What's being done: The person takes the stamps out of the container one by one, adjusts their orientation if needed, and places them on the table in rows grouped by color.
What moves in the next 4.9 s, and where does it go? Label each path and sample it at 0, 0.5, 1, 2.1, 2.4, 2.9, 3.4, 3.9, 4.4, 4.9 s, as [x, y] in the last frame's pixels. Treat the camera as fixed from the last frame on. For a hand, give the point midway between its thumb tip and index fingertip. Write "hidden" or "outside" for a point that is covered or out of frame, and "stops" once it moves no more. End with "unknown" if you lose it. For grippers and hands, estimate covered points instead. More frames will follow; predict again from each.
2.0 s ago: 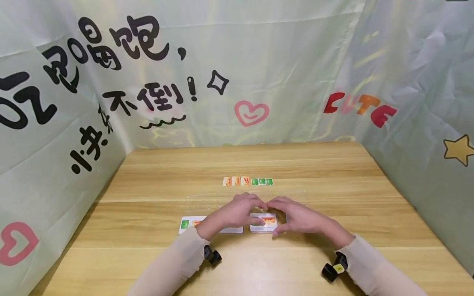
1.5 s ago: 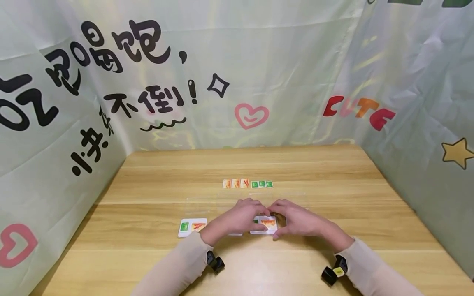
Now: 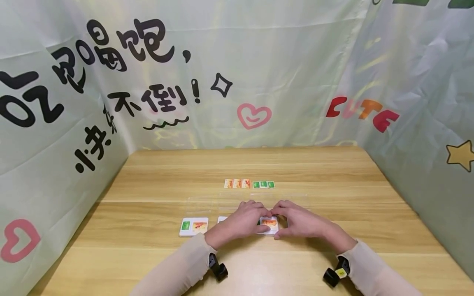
orange stamp: [271, 223] [271, 223] [271, 223] [272, 223] [272, 224] [272, 223] [271, 221] [270, 215] [266, 207] [259, 199]
left hand: [275, 225] [274, 224] [274, 225] [275, 226] [275, 228] [276, 227] [276, 225] [275, 217] [271, 207] [265, 197]

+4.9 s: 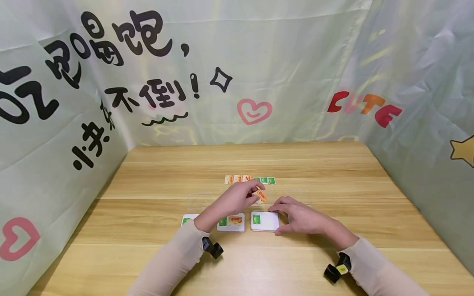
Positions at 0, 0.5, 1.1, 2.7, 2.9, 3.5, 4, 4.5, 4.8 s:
orange stamp: [260, 196] [253, 185] [246, 179] [223, 176] [221, 178] stops
left hand: [266, 194] [259, 182] [250, 176] [229, 172] [227, 174] stops

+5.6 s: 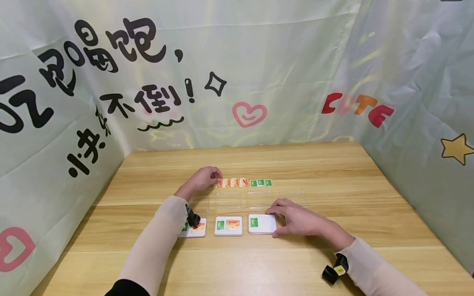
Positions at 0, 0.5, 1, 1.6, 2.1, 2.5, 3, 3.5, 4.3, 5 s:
left hand: [224, 180] [224, 178] [224, 177] [226, 179] [229, 184] [233, 191] [240, 199] [246, 206] [256, 215] [258, 222]
right hand: [273, 226] [273, 226] [273, 226] [273, 227] [271, 225] [270, 222] [266, 218] [263, 218] [257, 220] [257, 223]

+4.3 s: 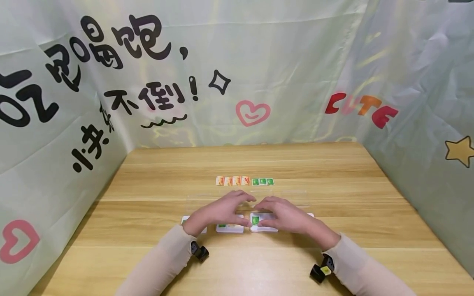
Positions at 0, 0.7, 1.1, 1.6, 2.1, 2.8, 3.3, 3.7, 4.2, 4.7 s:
left hand: [258, 213] [260, 220] [261, 224] stops

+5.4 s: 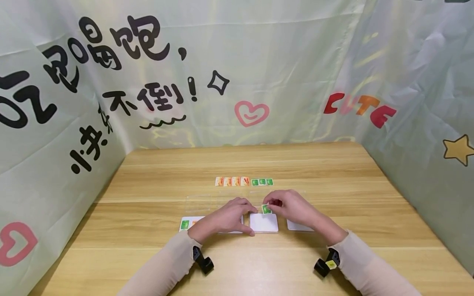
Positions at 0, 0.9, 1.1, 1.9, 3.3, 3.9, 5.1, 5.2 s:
green stamp: [267, 209] [274, 192] [274, 190] [276, 184] stops
right hand: [270, 207] [278, 191] [279, 188] [281, 181] stops

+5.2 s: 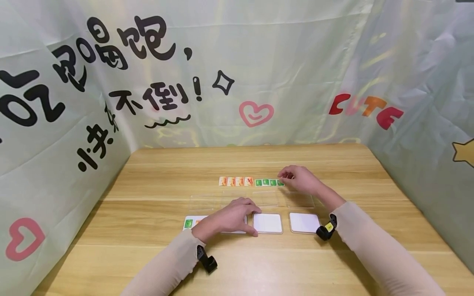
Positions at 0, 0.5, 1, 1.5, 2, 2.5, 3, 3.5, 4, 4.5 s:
left hand: [264, 225] [263, 223] [256, 222] [250, 222] [245, 221] [245, 222] [245, 224] stops
right hand: [284, 180] [279, 184] [272, 192] [263, 201] [254, 211] [247, 220] [246, 224] stops

